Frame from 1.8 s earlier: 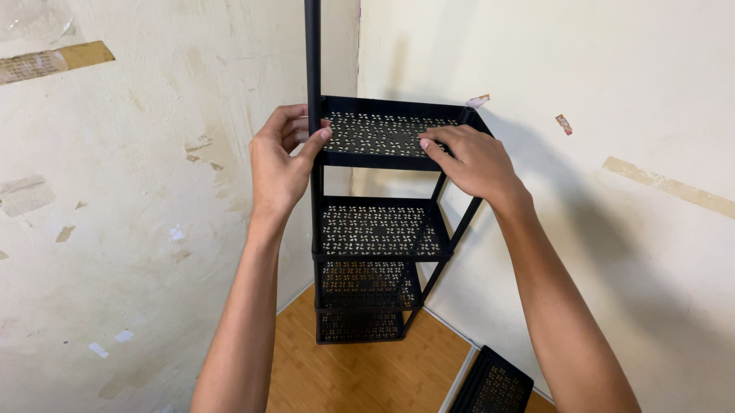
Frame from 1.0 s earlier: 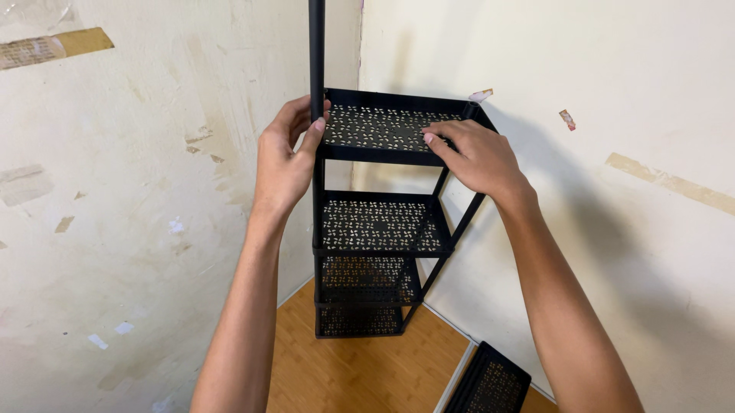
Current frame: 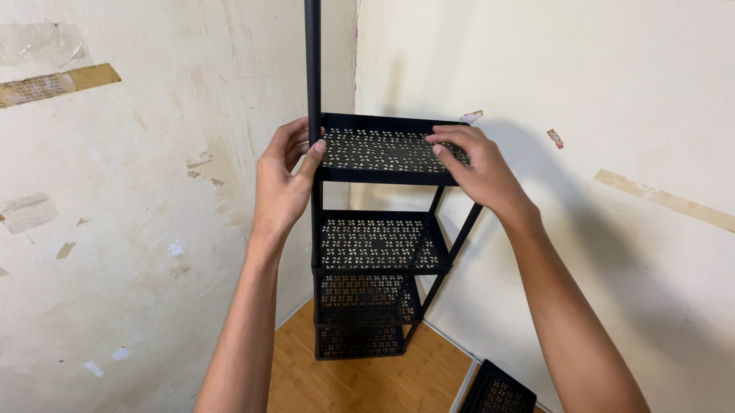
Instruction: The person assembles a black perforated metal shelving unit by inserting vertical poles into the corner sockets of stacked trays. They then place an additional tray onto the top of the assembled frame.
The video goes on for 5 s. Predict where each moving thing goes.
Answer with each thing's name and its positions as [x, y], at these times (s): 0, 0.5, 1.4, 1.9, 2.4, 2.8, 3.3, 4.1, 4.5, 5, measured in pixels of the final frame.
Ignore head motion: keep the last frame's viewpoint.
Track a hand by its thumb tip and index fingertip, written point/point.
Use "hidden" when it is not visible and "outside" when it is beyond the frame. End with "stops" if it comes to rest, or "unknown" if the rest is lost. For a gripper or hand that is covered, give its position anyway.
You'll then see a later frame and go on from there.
right hand: [435, 148]/[429, 141] [463, 153]/[460, 148] [462, 153]/[456, 153] [462, 152]/[456, 152] [461, 153]/[454, 154] [430, 155]/[434, 158] [436, 153]/[430, 157] stops

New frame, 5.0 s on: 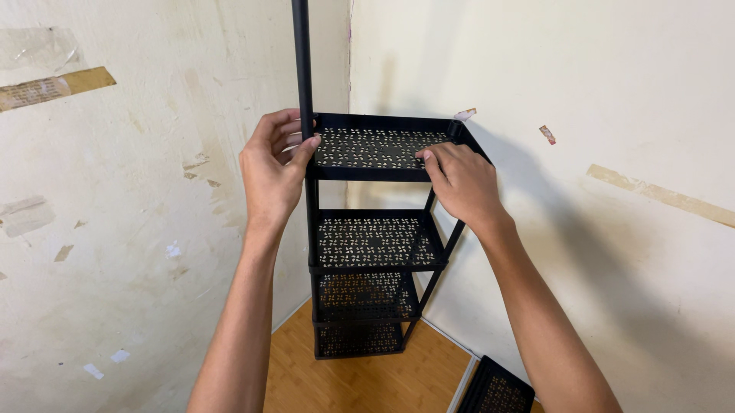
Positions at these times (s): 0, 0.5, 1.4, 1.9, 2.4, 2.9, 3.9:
black pole: [303, 67] [303, 64] [308, 66] [306, 71] [305, 74] [308, 74] [310, 89]
left hand: [311, 140]/[298, 117] [312, 133]/[306, 107] [312, 140]/[305, 115] [314, 146]/[303, 123] [313, 145]/[310, 120] [315, 148]/[307, 128] [319, 146]/[309, 129]

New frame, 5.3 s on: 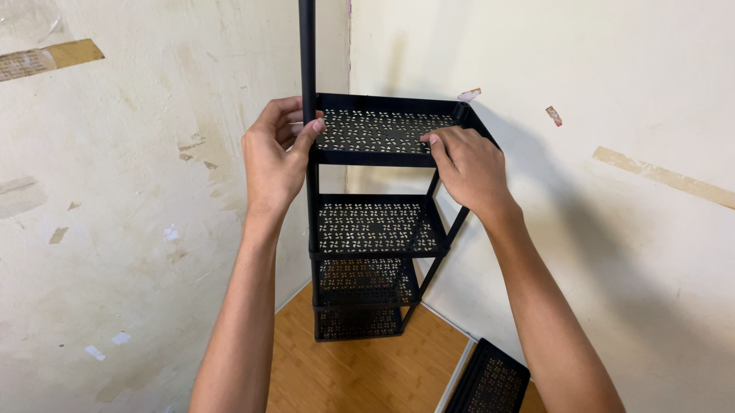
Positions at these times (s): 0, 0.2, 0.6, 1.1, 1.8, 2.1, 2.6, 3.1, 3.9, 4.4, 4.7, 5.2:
black pole: [308, 61] [307, 56] [307, 55] [307, 40] [318, 60] [314, 54] [314, 65] [324, 73] [322, 56] [293, 53] stops
left hand: [317, 123]/[307, 105] [314, 112]/[313, 91] [314, 116]/[316, 96] [318, 121]/[314, 104] [323, 121]/[327, 107] [316, 119]/[324, 101] [321, 125]/[322, 112] [330, 135]/[324, 119] [329, 136]/[317, 123] [307, 129]/[300, 114] [308, 131]/[300, 121] [302, 130]/[302, 114]
right hand: [435, 137]/[428, 142] [435, 136]/[429, 142] [433, 136]/[427, 142] [432, 136]/[426, 139] [433, 135]/[427, 139] [410, 148]/[425, 140] [408, 169]/[420, 144] [417, 172]/[426, 148] [416, 173]/[428, 147] [396, 174]/[412, 147] stops

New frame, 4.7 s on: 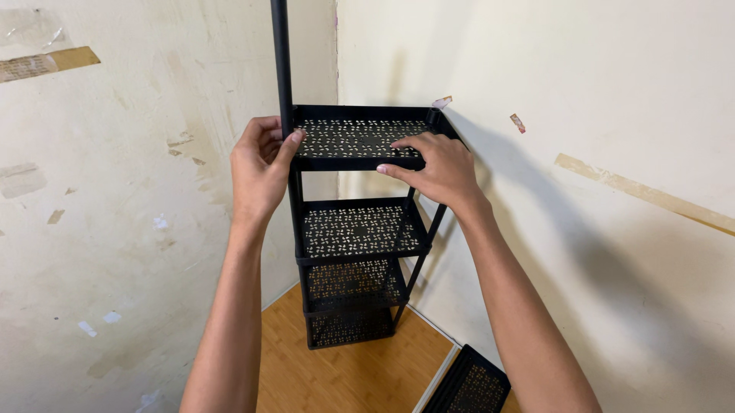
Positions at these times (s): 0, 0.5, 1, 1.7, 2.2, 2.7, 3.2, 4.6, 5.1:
black pole: [284, 65] [279, 65] [282, 71] hidden hidden hidden hidden [532, 221] [576, 331]
left hand: [296, 134]/[289, 125] [290, 133]/[291, 119] [297, 139]/[286, 129] [298, 137]/[296, 126] [297, 139]/[291, 122] [298, 137]/[300, 125] [299, 139]/[291, 124] [505, 287]/[504, 260] [549, 384]/[553, 352]
right hand: [378, 176]/[398, 150] [375, 177]/[395, 153] [377, 177]/[398, 153] [380, 178]/[400, 155] [381, 180]/[402, 157] [392, 168]/[404, 154] [414, 160]/[427, 148] [530, 269]/[527, 246] [546, 371]/[551, 352]

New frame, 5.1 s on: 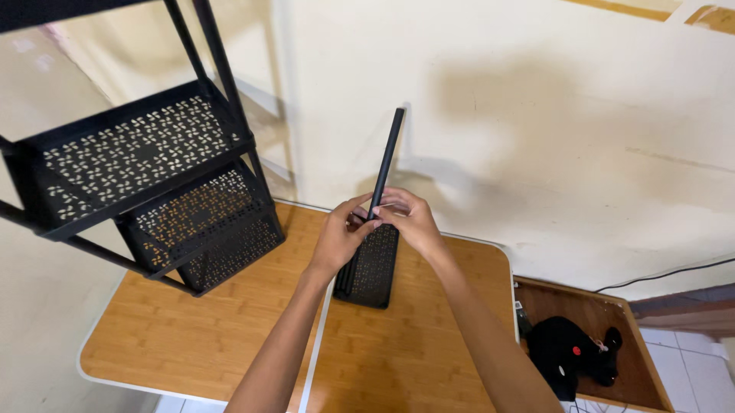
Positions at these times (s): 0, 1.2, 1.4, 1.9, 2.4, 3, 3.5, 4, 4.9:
black pole: [387, 163] [376, 249] [374, 249] [369, 241] hidden hidden hidden hidden hidden
black perforated shelf tray: [52, 9] [52, 9] [52, 9] [52, 9] [52, 9] [52, 9] [103, 39] [140, 36] [145, 41]
black support pole: [11, 213] [11, 213] [11, 213] [11, 213] [11, 213] [11, 213] [12, 206] [5, 189] outside
left hand: [379, 223]/[374, 194] [362, 266]/[361, 244] [361, 268]/[362, 245] [342, 238]/[342, 219] [283, 225]/[283, 208] [101, 184]/[53, 154] outside outside outside
right hand: [379, 212]/[379, 193] [373, 266]/[380, 257] [370, 267]/[378, 256] [377, 233]/[379, 215] [336, 232]/[332, 209] [195, 165]/[169, 143] outside outside outside

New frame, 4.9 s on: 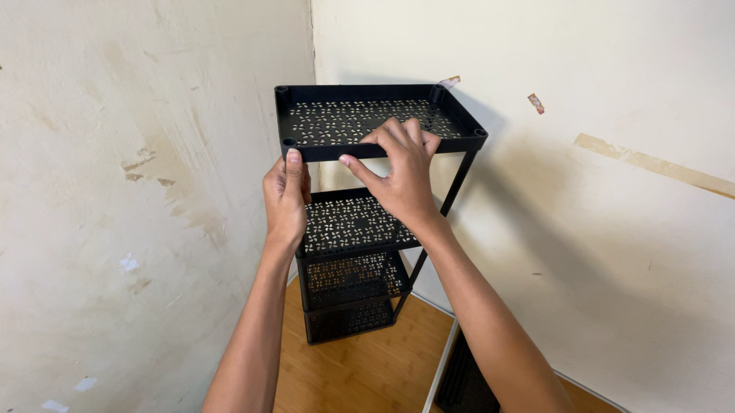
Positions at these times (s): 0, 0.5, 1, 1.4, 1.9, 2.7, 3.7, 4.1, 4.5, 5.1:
black perforated shelf tray: [373, 120] [375, 120] [377, 124] [374, 126] [376, 127] [383, 122] [383, 123] [383, 122] [385, 125] [386, 128]
black support pole: [456, 186] [456, 186] [456, 186] [456, 186] [456, 186] [451, 206] [449, 207] [451, 205] stops
left hand: [290, 150]/[304, 181] [293, 160]/[309, 173] [290, 158]/[307, 186] [292, 156]/[299, 197] [319, 161]/[279, 160] [414, 165]/[399, 144] [416, 166]/[402, 145] [415, 166]/[402, 146] [417, 168]/[400, 145] [399, 173]/[397, 145]
right hand: [338, 162]/[362, 151] [339, 161]/[361, 148] [340, 164]/[359, 152] [341, 170]/[358, 155] [459, 146]/[486, 116] [471, 160]/[487, 125] [474, 164]/[478, 136] [483, 159]/[457, 172] [482, 160]/[463, 173] [491, 148]/[466, 162]

